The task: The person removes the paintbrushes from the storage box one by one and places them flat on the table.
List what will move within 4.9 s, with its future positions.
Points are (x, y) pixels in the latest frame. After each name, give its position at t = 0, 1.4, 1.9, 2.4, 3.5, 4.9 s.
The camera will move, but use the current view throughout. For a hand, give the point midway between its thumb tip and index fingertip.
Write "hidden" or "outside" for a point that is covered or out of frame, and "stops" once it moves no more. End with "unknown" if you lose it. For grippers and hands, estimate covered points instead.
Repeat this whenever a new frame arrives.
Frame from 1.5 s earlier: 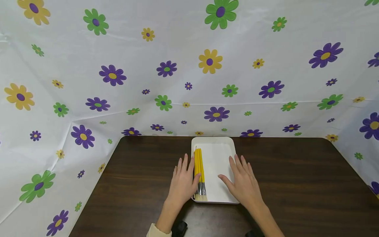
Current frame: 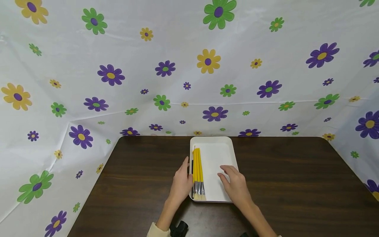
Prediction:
right hand: (222, 173) (208, 175) (206, 174) (205, 174) (203, 174) (207, 171)

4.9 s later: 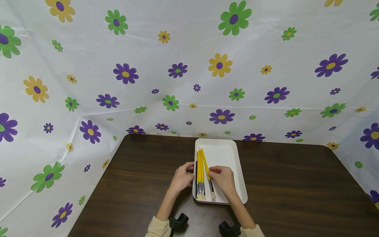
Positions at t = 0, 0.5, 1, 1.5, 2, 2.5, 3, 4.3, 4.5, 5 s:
yellow-handled flat paintbrush: (207, 173) (213, 170) (223, 168) (231, 166) (238, 165) (242, 165) (245, 164) (248, 169) stops
right hand: (212, 173) (217, 171) (227, 168) (235, 167) (243, 164) (247, 164) (250, 165) (253, 170) stops

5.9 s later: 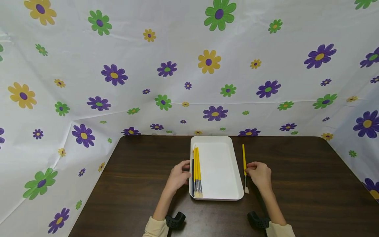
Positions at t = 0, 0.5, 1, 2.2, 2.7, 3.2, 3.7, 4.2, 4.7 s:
right hand: (250, 169) (251, 168) (251, 167) (237, 162) (223, 168) (217, 171) (213, 173) (210, 176) (208, 176)

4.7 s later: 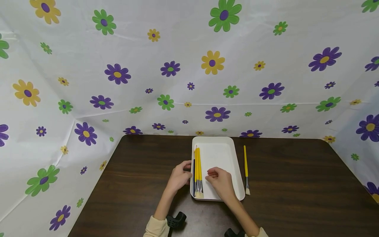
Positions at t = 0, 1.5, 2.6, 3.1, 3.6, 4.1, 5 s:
yellow-handled flat paintbrush: (201, 172) (201, 172) (200, 172) (200, 172) (199, 172) (201, 172) (218, 161)
right hand: (209, 177) (203, 177) (203, 176) (202, 176) (201, 177) (205, 175) (222, 161)

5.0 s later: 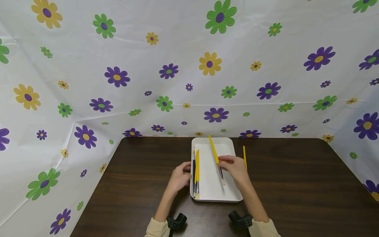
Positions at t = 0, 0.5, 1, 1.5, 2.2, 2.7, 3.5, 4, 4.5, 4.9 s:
yellow-handled flat paintbrush: (217, 161) (229, 156) (239, 157) (250, 160) (253, 167) stops
right hand: (221, 161) (233, 157) (244, 157) (255, 161) (259, 169) (258, 172) (258, 163) (241, 157) (230, 160) (211, 168)

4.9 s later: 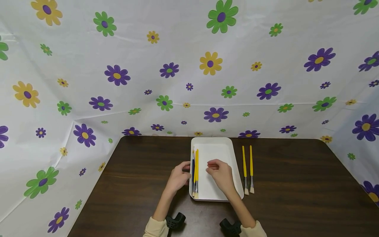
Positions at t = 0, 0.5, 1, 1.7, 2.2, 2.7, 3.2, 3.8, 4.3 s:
yellow-handled flat paintbrush: (197, 173) (197, 173) (197, 173) (197, 172) (197, 173) (196, 172) (199, 172) (200, 173) (206, 167)
right hand: (210, 168) (201, 176) (199, 177) (200, 177) (200, 176) (200, 178) (202, 177) (203, 178) (211, 170)

